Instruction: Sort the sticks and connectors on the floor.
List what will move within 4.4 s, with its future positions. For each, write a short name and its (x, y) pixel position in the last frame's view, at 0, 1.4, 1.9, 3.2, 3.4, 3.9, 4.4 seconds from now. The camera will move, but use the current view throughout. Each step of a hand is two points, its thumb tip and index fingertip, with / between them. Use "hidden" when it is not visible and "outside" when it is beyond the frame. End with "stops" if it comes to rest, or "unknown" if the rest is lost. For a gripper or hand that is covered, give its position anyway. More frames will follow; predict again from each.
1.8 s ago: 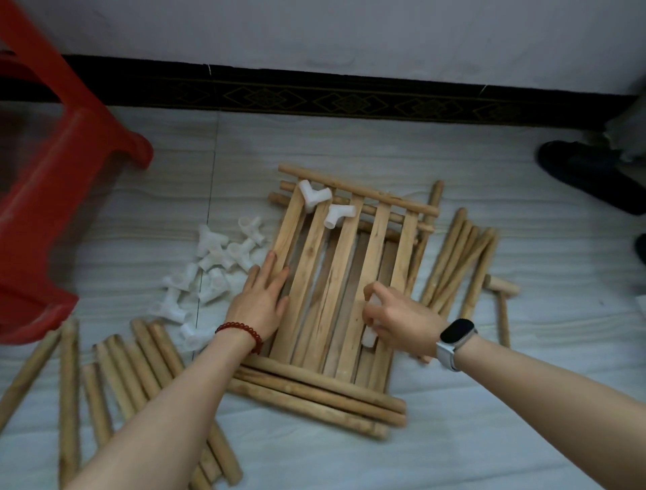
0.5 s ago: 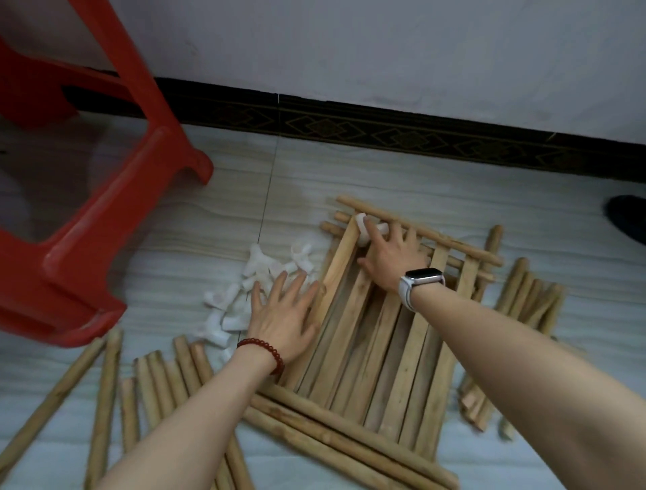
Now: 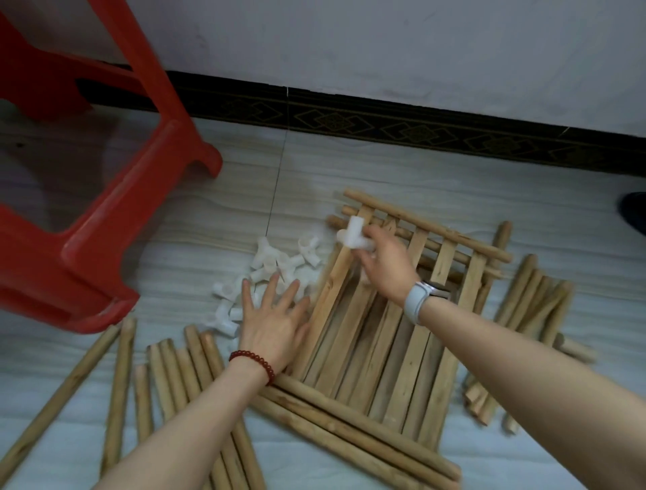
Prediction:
slatted wooden panel: (386, 325) outside outside outside outside stops
white plastic connector: hidden hidden hidden (285, 378) (295, 371) (299, 356) (315, 352)
left hand: (295, 342)/(296, 313) (335, 444)/(351, 387) (333, 428)/(343, 389) (306, 383)/(305, 382) (310, 379)/(320, 361) (316, 375)/(308, 360) (334, 371)/(332, 353)
right hand: (356, 245)/(360, 227) (500, 431)/(486, 352) (424, 448)/(424, 418) (443, 480)/(440, 453) (431, 469)/(432, 441) stops

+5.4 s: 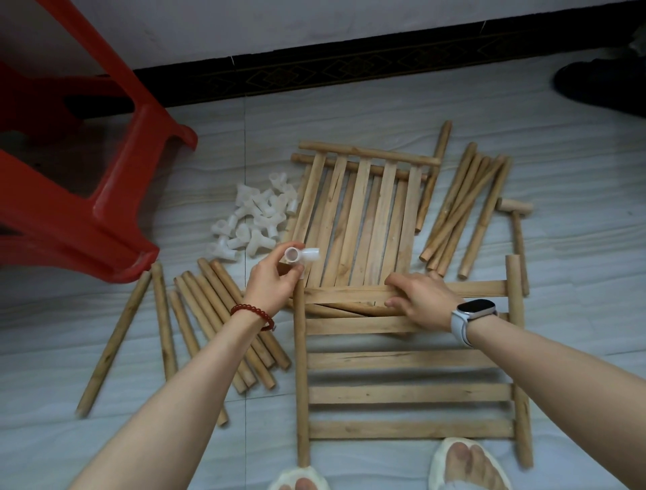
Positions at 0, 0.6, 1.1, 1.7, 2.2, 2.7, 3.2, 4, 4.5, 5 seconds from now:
white plastic connector: hidden hidden hidden (319, 211) (471, 231) (514, 241) (507, 240) (509, 239) (510, 246) (516, 249)
left hand: (300, 265)/(307, 247) (255, 251)/(267, 230) (236, 267)/(241, 257) (304, 211)/(310, 198) (411, 242)/(409, 241) (426, 284)/(434, 280) (431, 284)/(438, 275) (432, 284)/(439, 274) (431, 288)/(437, 279) (415, 286)/(414, 286)
right hand: (385, 293)/(385, 283) (376, 286)/(377, 282) (378, 285)/(376, 277) (380, 252)/(372, 236) (471, 235)/(476, 235) (523, 245)/(513, 233) (513, 238)/(494, 231) (495, 232)/(485, 234) (500, 242)/(490, 238) (447, 252)/(439, 241)

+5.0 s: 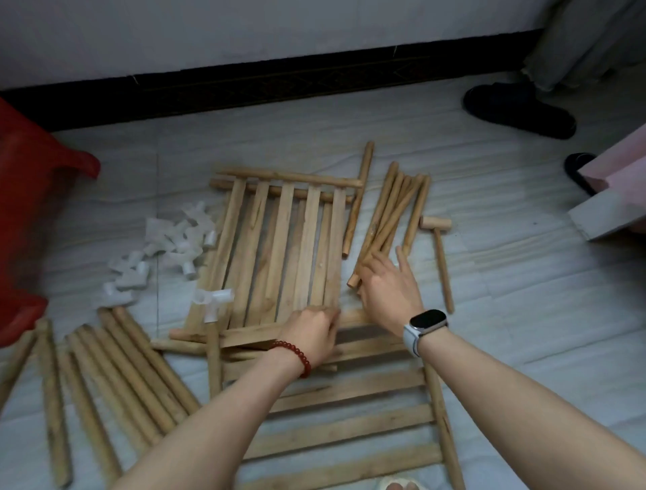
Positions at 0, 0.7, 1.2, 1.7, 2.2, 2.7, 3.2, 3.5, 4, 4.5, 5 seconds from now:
slatted wooden panel: (328, 392) (312, 391) (326, 354) (345, 349) (342, 346) (336, 334) (330, 333) (327, 335) (315, 340) (313, 339) (319, 343)
white plastic connector: (418, 310) (415, 356) stops
white plastic connector: hidden (166, 261) (161, 274) (177, 333) (177, 406) (184, 383) (161, 374) (170, 364) (155, 326) (125, 296) (143, 303)
left hand: (336, 319)/(337, 318) (173, 266)/(158, 249) (158, 278)/(145, 263) (185, 326)/(180, 323) (173, 380)/(186, 382) (177, 374)/(182, 371) (169, 379)/(153, 370) (181, 365)/(159, 362) (160, 319)/(161, 306) (130, 291)/(124, 295) (152, 300)/(143, 301)
right hand: (364, 281)/(358, 269) (273, 323)/(264, 309) (316, 286)/(298, 265) (293, 454)/(304, 424) (297, 410)/(295, 391) (272, 376)/(277, 365) (266, 371)/(271, 360) (264, 373)/(270, 359) (240, 355)/(253, 344) (224, 345)/(234, 342) (225, 352)/(238, 344)

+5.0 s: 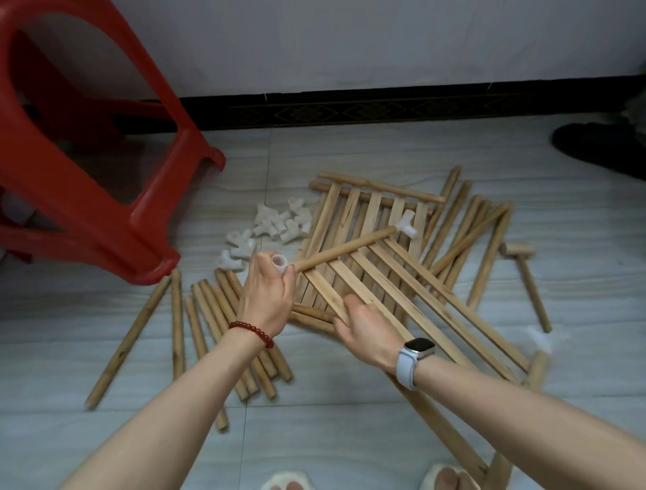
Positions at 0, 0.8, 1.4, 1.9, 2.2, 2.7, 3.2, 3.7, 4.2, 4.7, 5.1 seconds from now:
slatted wooden panel: (416, 318) (388, 333) (388, 331) (389, 345) (381, 330) (355, 283) (342, 273) (341, 267) (344, 266) (348, 285) (349, 297)
white plastic connector: (281, 264) (263, 207) stops
white plastic connector: (229, 262) (231, 259) (237, 258) (294, 351) (291, 338) (248, 330) (235, 329) (243, 316) (257, 312) outside outside
left hand: (292, 261)/(281, 262) (226, 263)/(220, 244) (224, 262)/(232, 255) (293, 344)/(297, 346) (294, 338)/(301, 331) (258, 327)/(264, 312) (243, 331)/(251, 314) (251, 313)/(253, 299) (245, 267)/(270, 281) (268, 321)/(273, 326) (292, 296)/(296, 294)
right hand: (333, 313)/(341, 311) (331, 306)/(321, 307) (366, 409)/(353, 391) outside/(372, 431) (393, 478)/(373, 434) (291, 349)/(295, 339) (282, 337)/(287, 331) (275, 324)/(286, 316) (285, 327)/(290, 317) (294, 363)/(293, 354) (339, 359)/(328, 357)

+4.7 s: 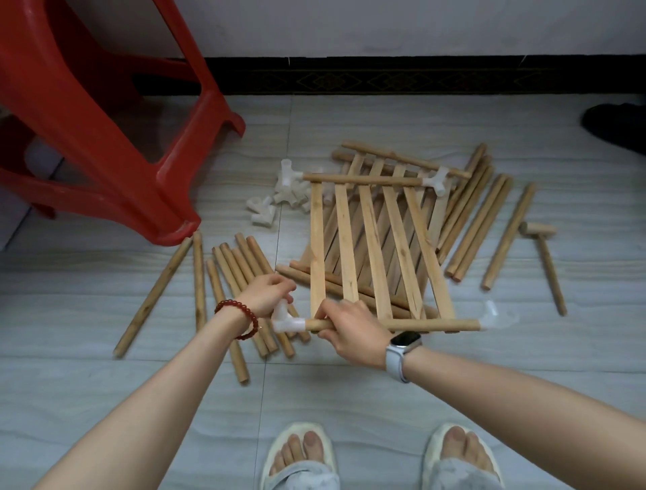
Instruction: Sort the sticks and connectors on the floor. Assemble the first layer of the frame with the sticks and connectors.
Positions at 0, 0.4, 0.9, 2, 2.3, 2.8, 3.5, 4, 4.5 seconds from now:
slatted wooden panel: (374, 251) (370, 265) (370, 272) (505, 259) (511, 341) (542, 382) (565, 407) (565, 403) (538, 371)
white plastic connector: (436, 181) (436, 181) (436, 181) (436, 181) (436, 181) (393, 242) (408, 256) (407, 260) (399, 268)
round wooden stick: (509, 237) (509, 237) (508, 237) (604, 144) (538, 219) (558, 264) outside outside outside
left hand: (293, 282)/(297, 289) (315, 261)/(318, 260) (413, 189)/(407, 165) (460, 126)/(476, 85) (429, 245)/(427, 216) (423, 217)/(433, 253) (417, 228)/(432, 256) (409, 231)/(428, 263) (401, 243)/(424, 263)
right hand: (319, 322)/(317, 314) (359, 322)/(347, 321) (497, 240)/(514, 240) (605, 158)/(589, 177) (547, 262)/(544, 263) (558, 292)/(549, 272) outside outside/(632, 290) (615, 319)/(629, 297)

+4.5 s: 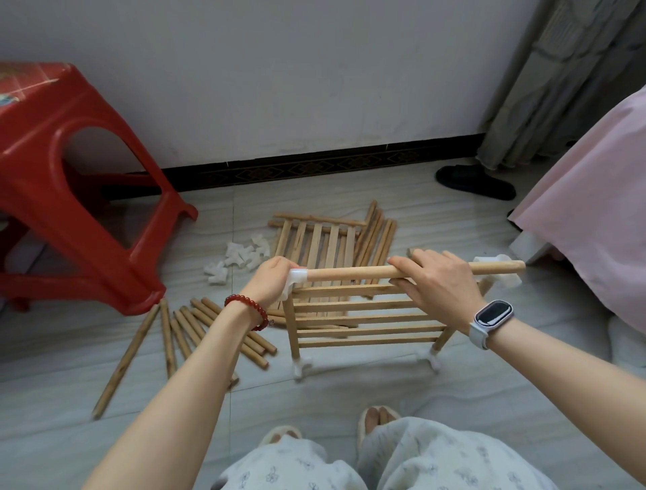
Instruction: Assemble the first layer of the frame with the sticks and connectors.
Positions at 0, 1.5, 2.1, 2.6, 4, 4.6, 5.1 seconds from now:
slatted wooden panel: (371, 315) (358, 312) (370, 310) (374, 313) (354, 329) (353, 324) (344, 324)
white plastic connector: (296, 278) (270, 276) stops
white plastic connector: (498, 270) (498, 270) (491, 252) (496, 252) (471, 272) (474, 261) (491, 269)
round wooden stick: (414, 271) (376, 269) (371, 266) (369, 268) (349, 291) (347, 289) (344, 282)
left hand: (288, 260)/(304, 270) (326, 246)/(319, 266) (370, 263)/(358, 260) (389, 268)/(371, 265) (379, 297)/(365, 301) (381, 295)/(367, 292) (376, 279)/(362, 277)
right hand: (393, 277)/(396, 265) (351, 269)/(340, 255) (469, 268)/(454, 250) (444, 269)/(452, 265) (454, 275)/(444, 274) (454, 263)/(445, 259) (471, 270)/(463, 256)

